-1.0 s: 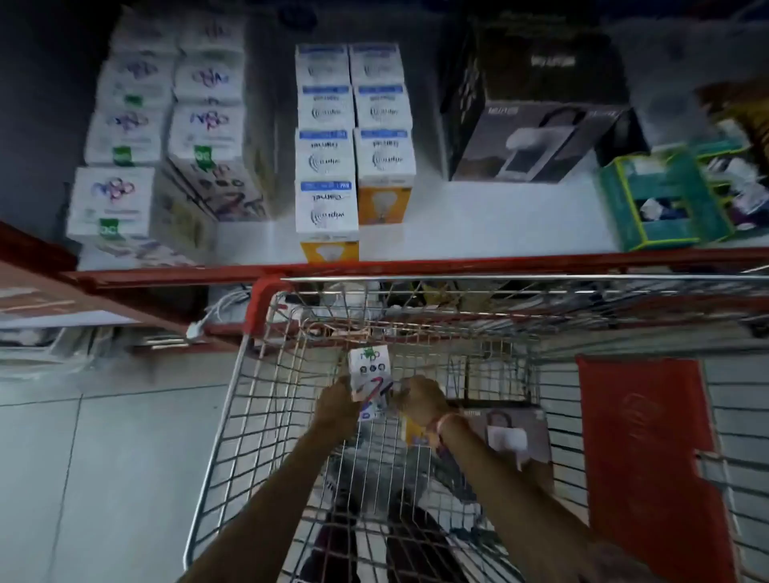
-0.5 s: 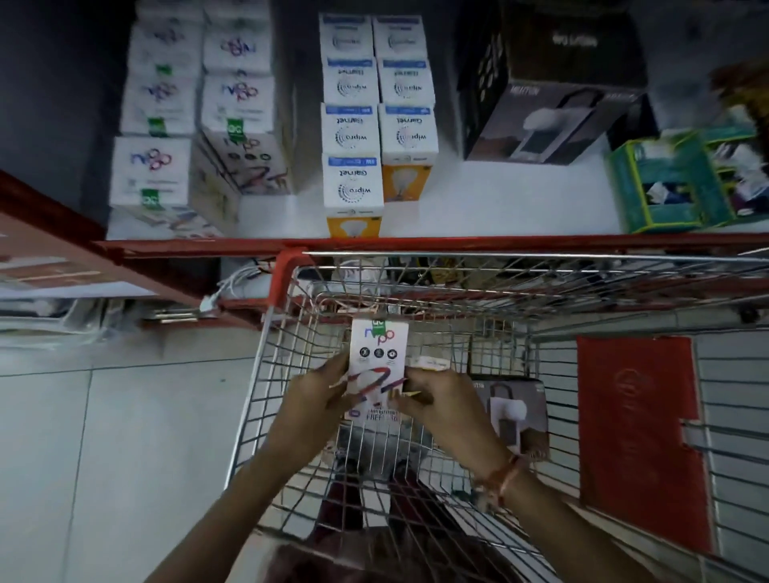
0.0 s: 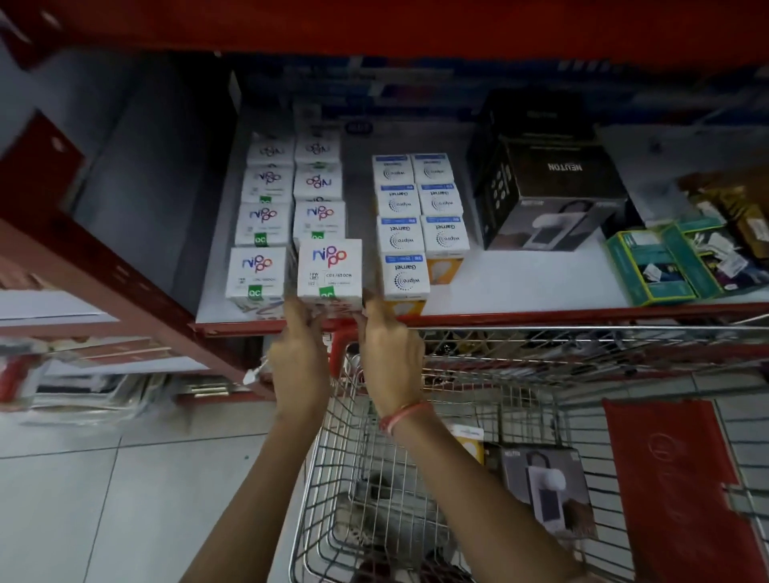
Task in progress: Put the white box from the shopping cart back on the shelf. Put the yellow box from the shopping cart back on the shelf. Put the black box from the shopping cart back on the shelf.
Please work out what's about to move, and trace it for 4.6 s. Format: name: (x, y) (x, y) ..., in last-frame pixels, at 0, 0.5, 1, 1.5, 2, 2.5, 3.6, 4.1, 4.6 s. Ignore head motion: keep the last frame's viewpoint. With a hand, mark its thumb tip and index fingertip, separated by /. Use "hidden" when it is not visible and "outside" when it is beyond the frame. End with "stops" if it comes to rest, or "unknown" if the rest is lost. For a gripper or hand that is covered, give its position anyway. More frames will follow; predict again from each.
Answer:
yellow and white Wipro bulb box: (467, 444) (467, 444) (467, 444) (467, 453) (447, 450) (484, 384) (469, 281) stops
black Neuton box: (547, 489) (547, 489) (547, 489) (547, 489) (547, 489) (547, 489) (540, 489) (537, 437) (635, 322)
left hand: (315, 314)/(299, 304) (310, 318)/(304, 292) (316, 319)/(309, 306) (438, 443)/(433, 416) (428, 459)/(425, 444) (459, 416)/(456, 395) (512, 499)/(491, 473) (506, 465)/(484, 384) (572, 395)/(624, 330)
right hand: (360, 326)/(368, 306) (359, 335)/(363, 301) (367, 341)/(369, 305) (476, 453)/(487, 427) (452, 465)/(457, 421) (484, 414)/(502, 386) (551, 488)/(566, 483) (558, 476)/(583, 427) (654, 400)/(716, 370)

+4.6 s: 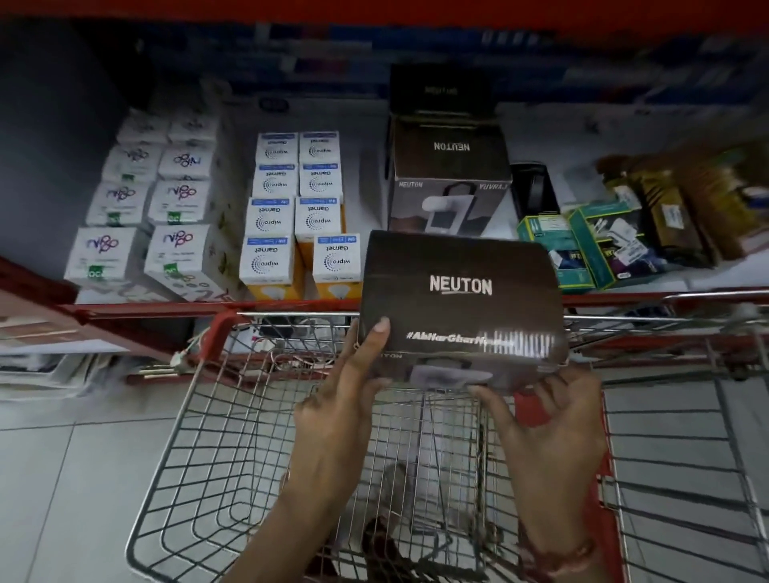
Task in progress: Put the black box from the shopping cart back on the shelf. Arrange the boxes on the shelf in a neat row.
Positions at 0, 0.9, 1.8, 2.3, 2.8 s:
yellow and white Wipro bulb box: (338, 266) (338, 266) (338, 266) (307, 266) (309, 265)
black Neuton box: (461, 310) (452, 240) stops
left hand: (391, 383)/(387, 317) (324, 301)/(334, 247) (71, 316)/(82, 236) (224, 306)/(254, 248) (405, 244)/(401, 260)
right hand: (469, 390)/(533, 361) (449, 275)/(476, 259) (178, 260)/(204, 268) (311, 266)/(305, 277) (499, 250)/(520, 246)

